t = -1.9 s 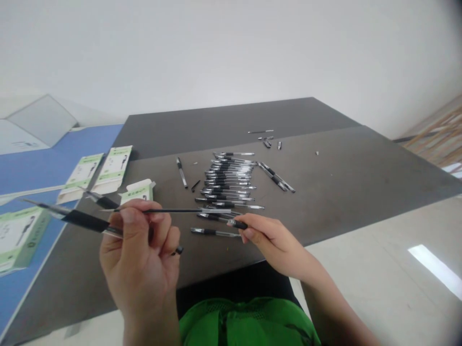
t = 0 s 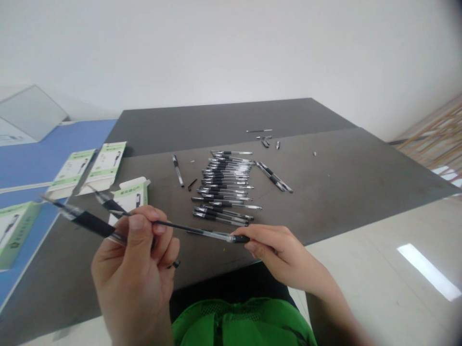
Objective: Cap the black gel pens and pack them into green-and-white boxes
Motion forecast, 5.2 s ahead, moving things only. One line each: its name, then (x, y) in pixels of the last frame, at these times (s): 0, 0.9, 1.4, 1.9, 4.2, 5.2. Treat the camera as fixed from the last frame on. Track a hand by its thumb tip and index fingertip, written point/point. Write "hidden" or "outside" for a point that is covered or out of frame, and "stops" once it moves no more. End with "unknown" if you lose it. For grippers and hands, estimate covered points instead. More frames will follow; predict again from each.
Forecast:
black gel pen: (242, 238) (231, 218) hidden hidden hidden (210, 248)
black gel pen: (113, 207) (206, 201) hidden hidden hidden (182, 235)
black gel pen: (97, 226) (208, 220) hidden hidden hidden (182, 257)
silver cone pen tip: (315, 154) (315, 154) (315, 154) (305, 149) (222, 170) (213, 222)
left hand: (146, 205)/(157, 221) (234, 224)/(230, 221) unknown
right hand: (245, 244)/(229, 239) (233, 232)/(216, 230) (318, 149)/(311, 147) (301, 150)/(301, 154) (217, 164)/(219, 163) (207, 221)/(212, 221)

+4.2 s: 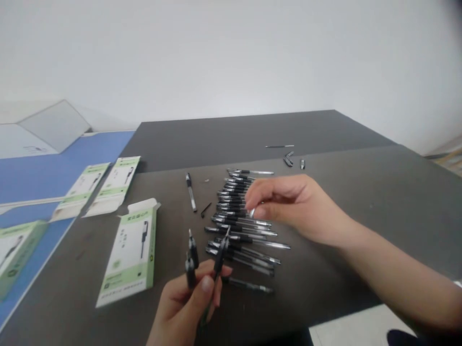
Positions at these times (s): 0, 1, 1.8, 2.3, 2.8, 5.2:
black gel pen: hidden (232, 324) (219, 300) (226, 303) (235, 293) (219, 267)
black gel pen: hidden (195, 299) (188, 275) (197, 281) (202, 273) (202, 247)
black gel pen: hidden (194, 337) (184, 304) (193, 313) (205, 304) (200, 271)
silver cone pen tip: (252, 212) hidden (232, 309) (248, 324) (263, 313) (226, 237)
right hand: (246, 206)/(248, 203) (242, 324)/(247, 317) (205, 333)/(230, 296) (225, 345)/(229, 304) (236, 308)/(246, 293) (299, 170)/(303, 166)

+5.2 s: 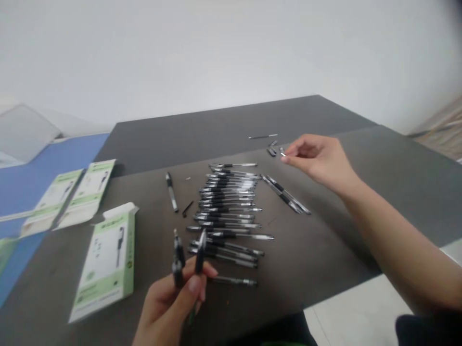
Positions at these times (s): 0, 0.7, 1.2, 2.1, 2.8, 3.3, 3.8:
black gel pen: (199, 267) (215, 275) (207, 268) (214, 260) (215, 256) (190, 247) (197, 259)
black gel pen: (179, 250) (181, 288) (180, 281) (189, 278) (195, 270) (166, 251) (172, 251)
black gel pen: (178, 275) (202, 312) (202, 296) (210, 291) (214, 281) (174, 271) (175, 281)
silver cone pen tip: (204, 236) (210, 240) (215, 242) (223, 242) (222, 235) (193, 223) (202, 236)
silver cone pen tip: (283, 155) (211, 317) (209, 301) (216, 297) (219, 283) (178, 250) (173, 265)
clear pen cap with black clip: (284, 152) (284, 152) (284, 152) (284, 152) (284, 152) (284, 152) (285, 139)
left hand: (200, 279)/(207, 280) (207, 308)/(216, 329) (198, 297)/(208, 268) (209, 293)/(218, 267) (206, 284)/(212, 259) (192, 260)/(197, 252) (195, 276)/(200, 278)
right hand: (277, 160)/(281, 156) (203, 315)/(204, 323) (193, 310)/(210, 318) (193, 329)/(205, 295) (187, 307)/(221, 286) (288, 147)/(286, 150) (282, 147)/(282, 147)

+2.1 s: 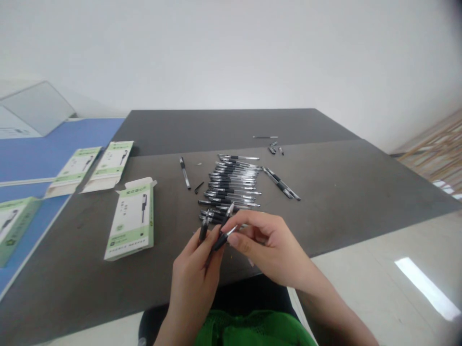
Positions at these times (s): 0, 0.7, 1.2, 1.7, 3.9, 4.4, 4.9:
black gel pen: (224, 221) (223, 221) (202, 214) (206, 225) (295, 170) (286, 173) (286, 173)
black gel pen: (204, 232) (206, 230) (180, 216) (185, 218) (224, 219) (222, 222) (221, 225)
black gel pen: (219, 242) (221, 239) (190, 229) (191, 235) (218, 229) (213, 229) (208, 230)
silver cone pen tip: (231, 209) (229, 206) (206, 196) (212, 206) hidden hidden hidden
silver cone pen tip: (232, 231) (233, 225) (193, 214) (189, 223) (219, 214) (215, 214) (211, 214)
clear pen cap with black clip: (282, 151) (282, 151) (282, 151) (284, 137) (288, 156) (276, 165) (276, 165)
clear pen cap with black clip: (274, 143) (274, 143) (274, 143) (274, 143) (274, 143) (274, 143) (278, 134)
left hand: (220, 242)/(226, 227) (216, 239)/(219, 225) (206, 220)/(206, 220) (208, 230)/(209, 239) (231, 234)/(231, 235) unknown
right hand: (217, 244)/(222, 232) (213, 231)/(232, 231) (287, 146)/(284, 148) (281, 146)/(281, 146) (281, 149)/(285, 154) (274, 141)/(273, 140) (271, 142)/(270, 133)

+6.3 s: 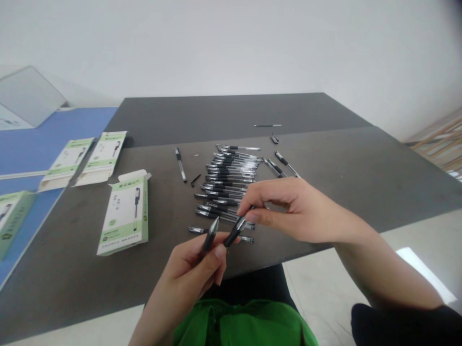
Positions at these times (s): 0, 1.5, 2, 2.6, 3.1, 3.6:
black gel pen: (232, 236) (302, 164) (292, 163) stops
black gel pen: (208, 242) hidden hidden (220, 217) (226, 230) (231, 242)
silver cone pen tip: (215, 225) hidden hidden (228, 202) hidden hidden
clear pen cap with black clip: (240, 224) (288, 153) (282, 156) hidden hidden hidden
clear pen cap with black clip: (274, 140) (274, 140) (273, 137) (263, 155) (240, 203) (248, 229)
right hand: (245, 216)/(241, 221) (286, 155)/(299, 162) (269, 140)/(273, 139) (260, 158)/(257, 155) (238, 207)/(234, 203) (244, 242)/(247, 234)

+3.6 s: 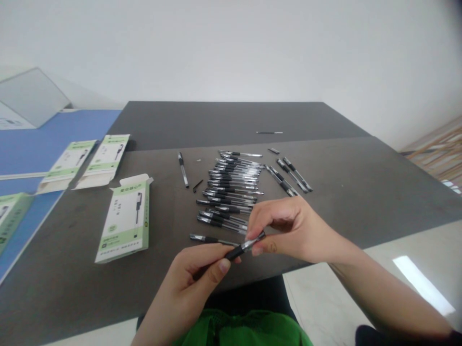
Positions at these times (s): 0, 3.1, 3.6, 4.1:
black gel pen: (235, 253) hidden hidden (310, 176)
clear pen cap with black clip: (254, 240) hidden hidden (299, 163)
clear pen cap with black clip: (274, 151) hidden (254, 126) (254, 131)

